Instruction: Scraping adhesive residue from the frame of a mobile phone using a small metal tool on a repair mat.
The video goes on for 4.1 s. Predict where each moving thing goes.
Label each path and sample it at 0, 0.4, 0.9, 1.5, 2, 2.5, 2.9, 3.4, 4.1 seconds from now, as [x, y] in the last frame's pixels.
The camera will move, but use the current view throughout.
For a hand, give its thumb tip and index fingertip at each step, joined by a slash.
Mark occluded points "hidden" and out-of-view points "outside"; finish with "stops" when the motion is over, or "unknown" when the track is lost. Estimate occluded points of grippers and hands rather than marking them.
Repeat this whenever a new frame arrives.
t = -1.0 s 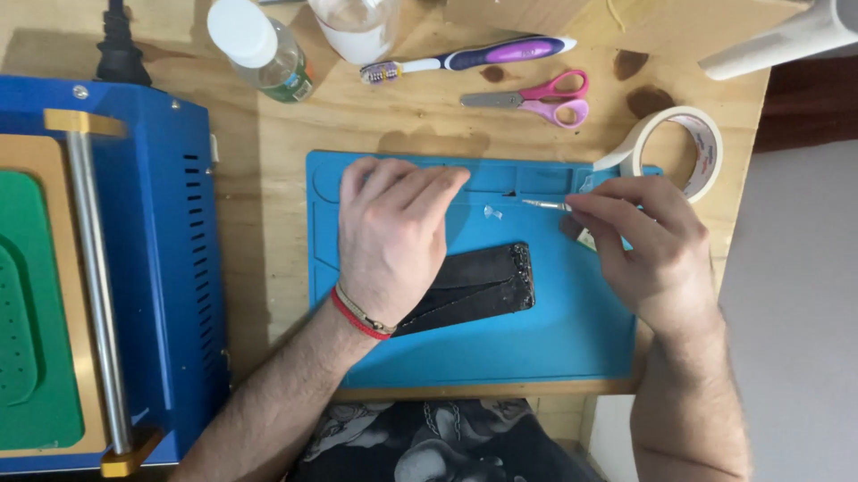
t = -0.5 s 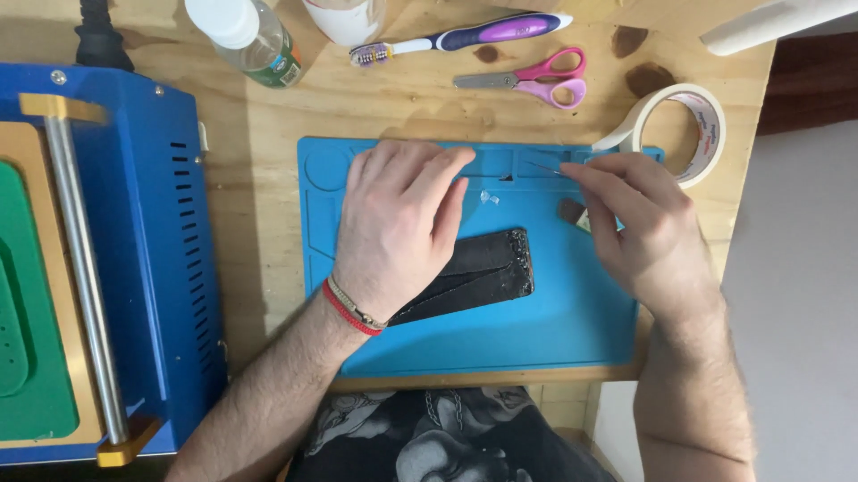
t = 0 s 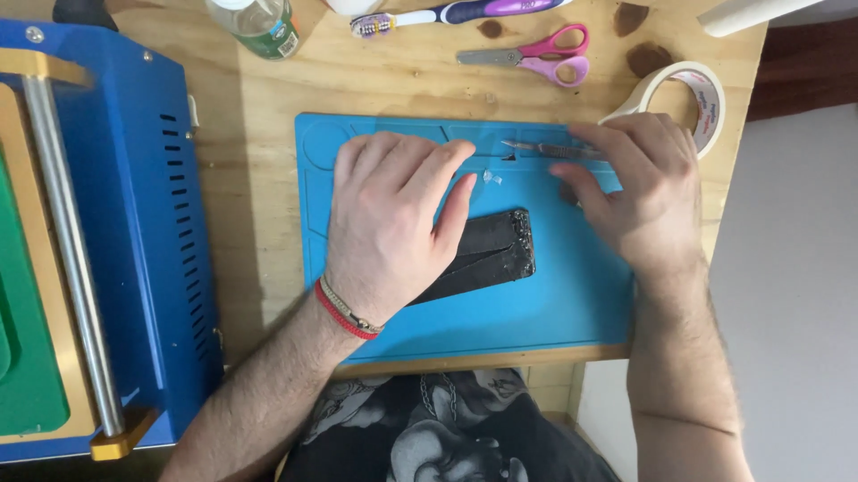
left hand: [467, 170]/[467, 154] [451, 166]/[451, 148] [499, 300]/[505, 256] [496, 253]/[500, 245] [497, 254]/[498, 247] [486, 282]/[475, 249] [511, 268]/[483, 236] [509, 244]/[471, 187] [479, 286]/[482, 227]
right hand: [550, 160]/[575, 130] [524, 246]/[525, 199] [590, 223]/[557, 228] [511, 283]/[541, 279] [518, 280]/[540, 293] [572, 149]/[569, 159] [562, 150]/[560, 147] [495, 281]/[497, 258] [638, 162]/[643, 162]

